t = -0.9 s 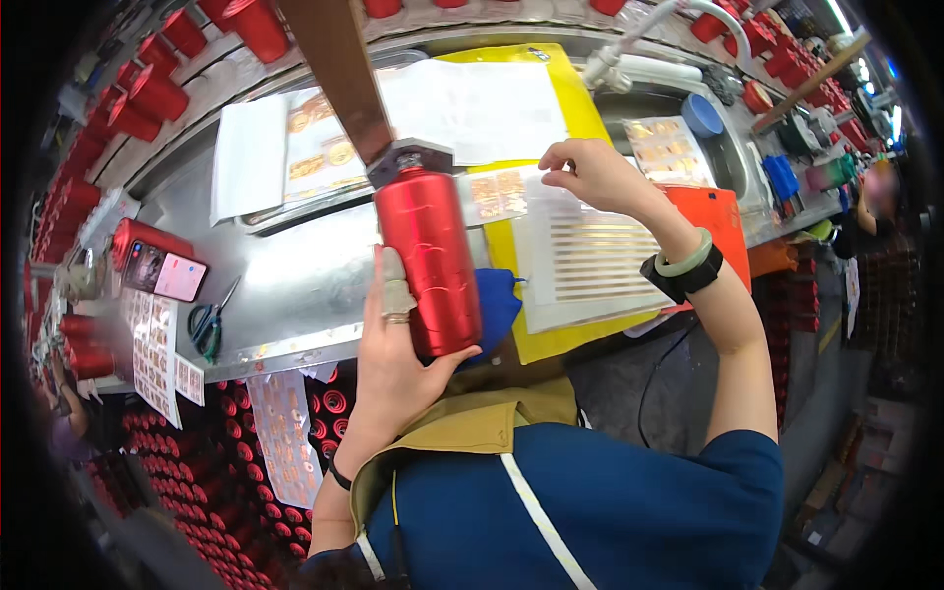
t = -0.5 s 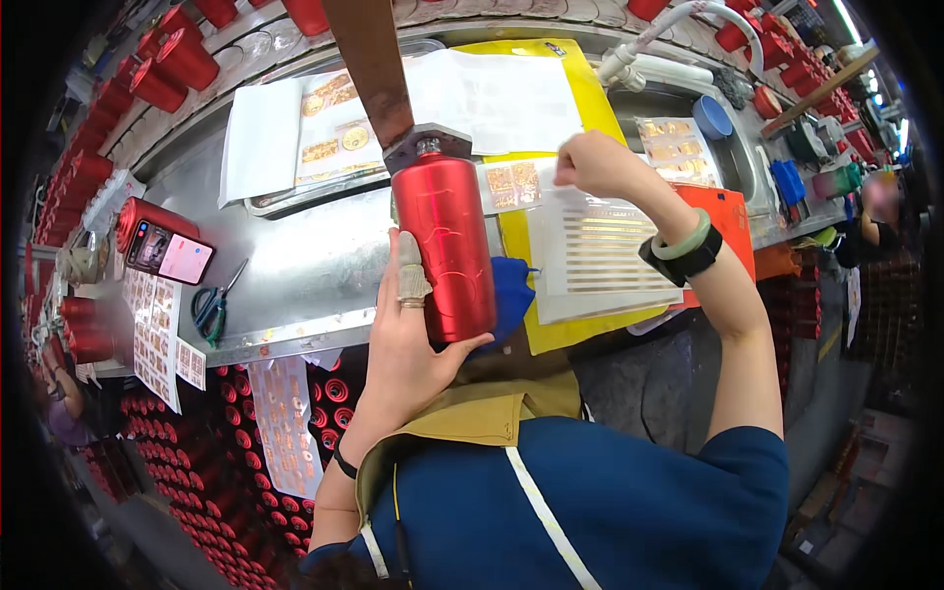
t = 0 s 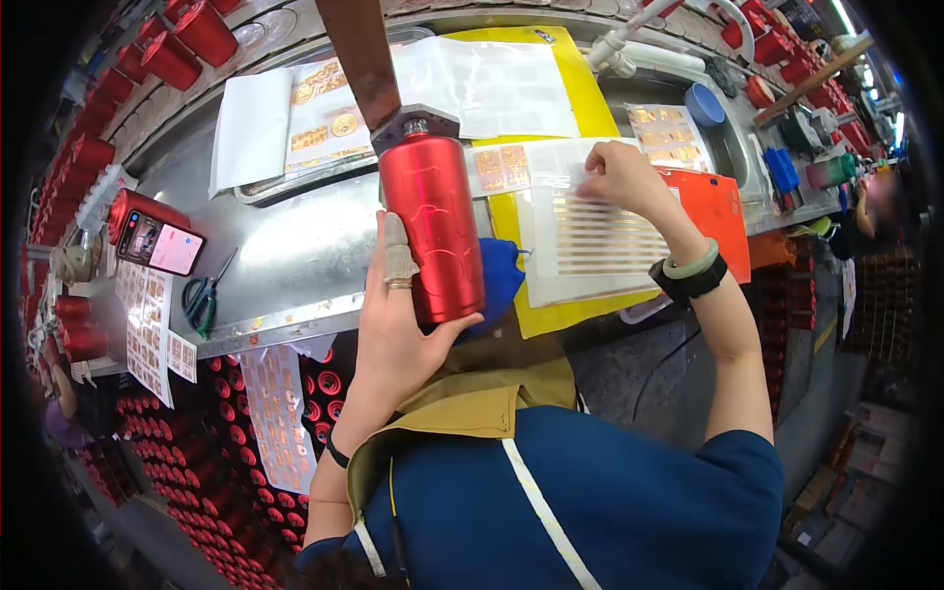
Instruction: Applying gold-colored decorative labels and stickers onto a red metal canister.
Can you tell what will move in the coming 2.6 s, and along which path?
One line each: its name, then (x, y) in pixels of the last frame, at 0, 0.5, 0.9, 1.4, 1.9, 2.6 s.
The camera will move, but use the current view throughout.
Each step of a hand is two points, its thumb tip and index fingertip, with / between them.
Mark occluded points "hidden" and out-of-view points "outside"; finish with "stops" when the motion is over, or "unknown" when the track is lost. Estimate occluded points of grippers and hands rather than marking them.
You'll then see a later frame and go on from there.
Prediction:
thin gold sticker strip: hidden hidden hidden (586, 293) (498, 317) (458, 309)
left hand: (473, 318)/(420, 229) (472, 317)/(410, 228) (469, 315)/(389, 224) (445, 301)/(394, 238) (456, 302)/(401, 237) (436, 309)/(394, 244)
right hand: (583, 188)/(594, 174) (581, 207)/(599, 205) (569, 292)/(587, 287) (605, 292)/(607, 288) (520, 311)/(524, 310) (473, 303)/(486, 303)

